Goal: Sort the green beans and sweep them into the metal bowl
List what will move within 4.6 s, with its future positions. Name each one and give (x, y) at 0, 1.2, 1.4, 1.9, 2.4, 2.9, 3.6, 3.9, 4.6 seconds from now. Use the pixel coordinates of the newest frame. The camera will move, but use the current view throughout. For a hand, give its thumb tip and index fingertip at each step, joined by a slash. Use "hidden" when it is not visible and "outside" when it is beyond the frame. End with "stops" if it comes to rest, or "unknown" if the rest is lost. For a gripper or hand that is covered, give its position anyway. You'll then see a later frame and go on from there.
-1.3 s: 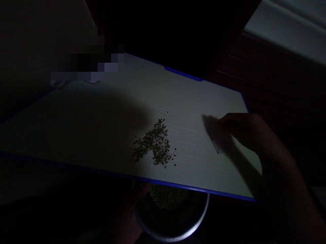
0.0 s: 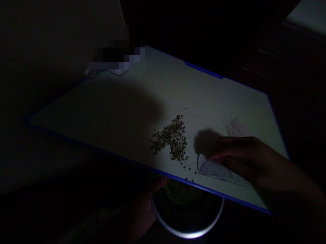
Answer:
clear plastic protractor: (212, 167) (208, 177) (206, 175) (209, 169) (206, 168) (206, 171) (205, 169) (205, 172) (202, 166)
right hand: (218, 161)/(206, 162) (213, 174)/(204, 173) (210, 170)/(203, 169) (212, 162)/(205, 162) (207, 161)/(199, 161) (211, 165)/(204, 166) (208, 163)/(200, 164) (208, 168)/(200, 169) (208, 159)/(199, 159)

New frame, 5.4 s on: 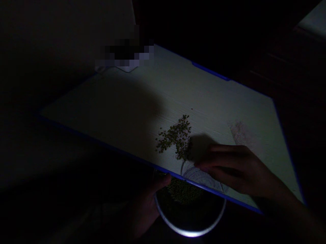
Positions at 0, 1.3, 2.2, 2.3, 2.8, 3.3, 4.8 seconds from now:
clear plastic protractor: (202, 176) (210, 169) (212, 160) (213, 160) (212, 156) (212, 164) (210, 161)
right hand: (207, 173)/(198, 173) (217, 159)/(210, 158) (219, 148)/(212, 148) (218, 149)/(212, 148) (220, 145)/(213, 145) (216, 155)/(208, 155) (216, 153)/(204, 155)

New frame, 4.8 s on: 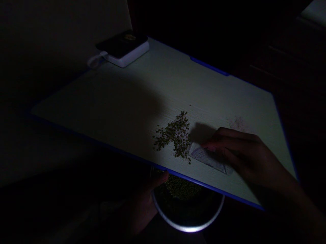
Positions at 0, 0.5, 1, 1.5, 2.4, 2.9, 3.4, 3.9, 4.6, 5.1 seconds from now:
clear plastic protractor: (208, 157) (209, 161) (206, 174) (207, 165) (212, 150) (212, 160) (209, 160) (204, 162) (196, 170) (198, 173)
metal bowl of green beans: (188, 199) (188, 199) (189, 199) (188, 199) (186, 199) (184, 200) (185, 199) (185, 198) (185, 198) (172, 195)
left hand: (161, 172)/(169, 163) (163, 172)/(172, 164) (163, 172)/(170, 164) (162, 174)/(169, 166) (162, 171)/(166, 165) (160, 172)/(164, 166) (161, 172)/(165, 166) (163, 171)/(167, 162) (163, 171)/(165, 165) (156, 169)/(158, 167)
right hand: (215, 149)/(203, 151) (213, 153)/(201, 155) (207, 168)/(197, 168) (211, 152)/(204, 152) (216, 139)/(210, 141) (215, 151)/(208, 152) (211, 152)/(203, 152) (206, 153)/(198, 152) (197, 161)/(187, 161) (206, 165)/(197, 164)

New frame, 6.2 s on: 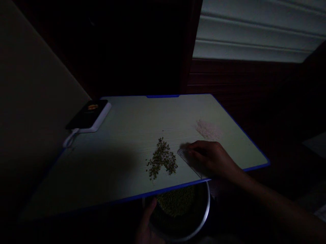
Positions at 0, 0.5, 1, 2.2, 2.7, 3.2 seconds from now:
clear plastic protractor: (190, 160) (195, 154) (204, 139) (196, 127) (167, 117) (169, 138)
right hand: (192, 153)/(186, 151) (198, 147)/(191, 145) (205, 136)/(200, 135) (203, 126)/(196, 124) (172, 115)/(163, 116) (172, 133)/(161, 137)

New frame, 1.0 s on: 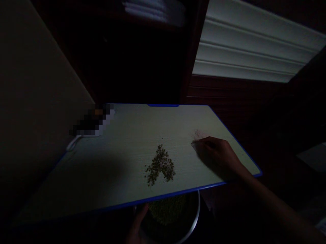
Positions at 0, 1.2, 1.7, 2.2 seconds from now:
clear plastic protractor: (200, 148) (193, 136) (166, 126) (167, 145)
right hand: (202, 145)/(196, 144) (200, 136)/(194, 133) (171, 124)/(162, 124) (170, 142)/(160, 144)

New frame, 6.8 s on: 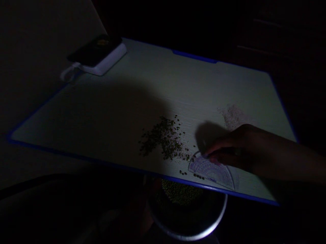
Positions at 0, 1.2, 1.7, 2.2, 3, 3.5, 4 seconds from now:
clear plastic protractor: (211, 169) (218, 158) (212, 157) (218, 153) (214, 165) (217, 169) (217, 169)
right hand: (213, 162)/(204, 163) (224, 154)/(215, 150) (219, 152)/(210, 149) (223, 149)/(214, 148) (216, 160)/(204, 158) (220, 166)/(209, 164) (219, 167)/(208, 165)

